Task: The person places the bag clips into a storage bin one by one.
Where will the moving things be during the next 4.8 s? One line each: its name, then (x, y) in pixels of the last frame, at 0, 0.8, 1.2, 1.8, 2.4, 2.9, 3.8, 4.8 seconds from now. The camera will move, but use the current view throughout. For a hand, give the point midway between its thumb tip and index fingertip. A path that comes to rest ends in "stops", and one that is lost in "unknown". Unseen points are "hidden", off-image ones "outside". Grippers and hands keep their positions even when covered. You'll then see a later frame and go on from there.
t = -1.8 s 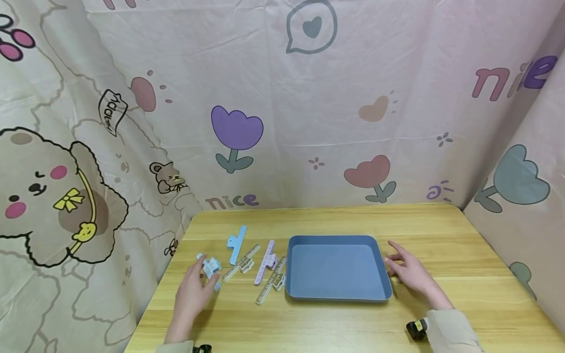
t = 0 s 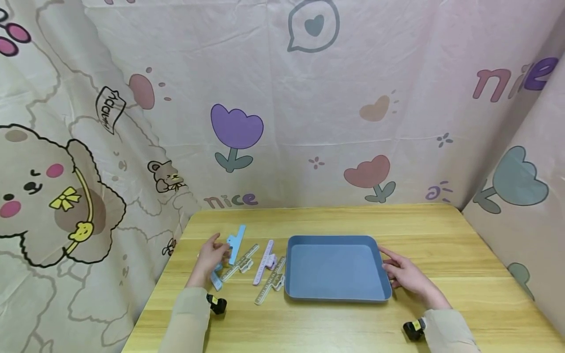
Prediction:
sky blue bag clip: (237, 243) (239, 242) (239, 243) (238, 242) (245, 236) (267, 239) (304, 250) (346, 264)
left hand: (215, 240) (222, 242) (224, 241) (223, 239) (229, 235) (250, 239) (289, 248) (335, 263)

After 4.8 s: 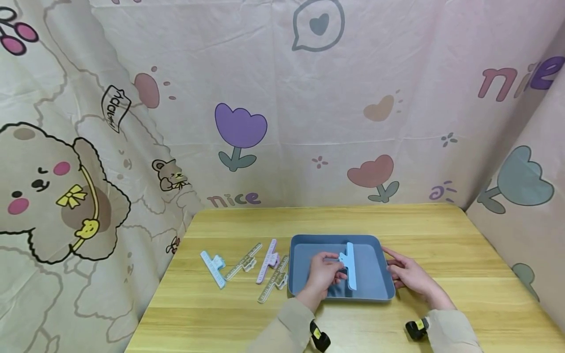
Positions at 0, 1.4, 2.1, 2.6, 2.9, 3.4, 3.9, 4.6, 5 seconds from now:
sky blue bag clip: (350, 264) (372, 270) stops
left hand: (338, 263) (361, 271) (343, 262) (317, 254) (286, 251) (245, 260) (237, 267) stops

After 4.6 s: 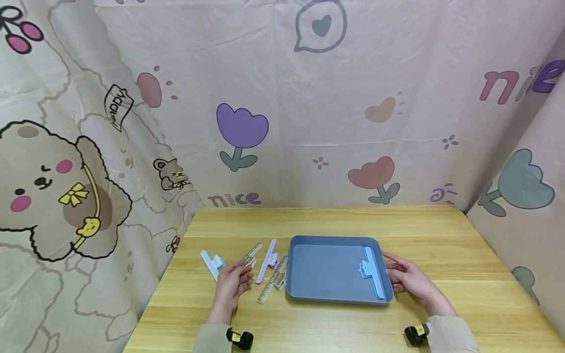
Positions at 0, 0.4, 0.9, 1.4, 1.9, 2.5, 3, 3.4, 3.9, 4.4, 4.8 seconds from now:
clear bag clip: (246, 261) (246, 259) (240, 256) (239, 251) (244, 245) (261, 245) (275, 245) (290, 243) (304, 245) (319, 253) (333, 258)
left hand: (238, 266) (237, 263) (233, 261) (232, 258) (233, 255) (242, 249) (257, 245) (272, 244) (286, 244) (304, 251) (318, 256)

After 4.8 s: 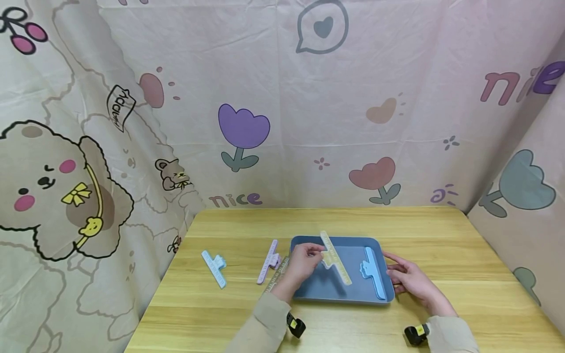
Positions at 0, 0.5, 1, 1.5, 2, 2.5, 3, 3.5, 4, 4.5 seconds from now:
clear bag clip: (335, 258) (347, 265) (349, 271) (356, 270) stops
left hand: (320, 256) (334, 261) (340, 266) (339, 262) (321, 255) (287, 255) (261, 263) (245, 264) (210, 259) (205, 260)

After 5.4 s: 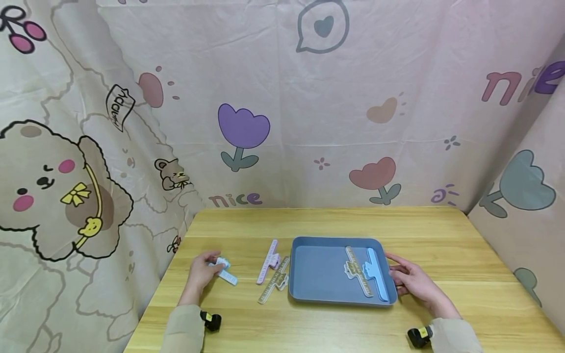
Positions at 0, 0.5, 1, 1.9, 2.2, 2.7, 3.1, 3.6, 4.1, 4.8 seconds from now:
pale blue bag clip: (221, 271) (227, 266) (227, 265) (239, 250) (247, 249) (263, 252) (275, 253) (287, 255) (312, 255) (326, 262)
left hand: (213, 262) (215, 262) (214, 260) (222, 252) (230, 250) (246, 251) (258, 252) (272, 254) (297, 254) (313, 259)

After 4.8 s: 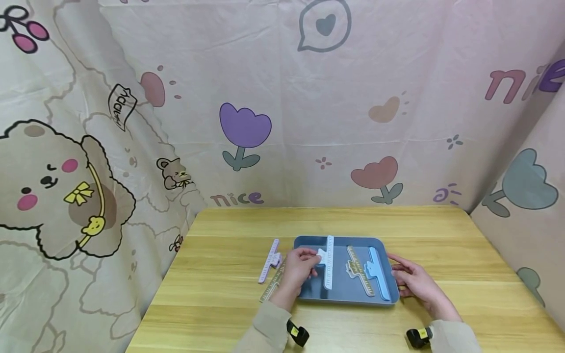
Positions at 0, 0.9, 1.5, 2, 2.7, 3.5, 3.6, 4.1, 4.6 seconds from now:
pale blue bag clip: (328, 261) (338, 269) (343, 269) stops
left hand: (315, 258) (328, 265) (329, 269) (316, 261) (282, 263) (275, 281) (276, 283) (275, 284) (265, 282)

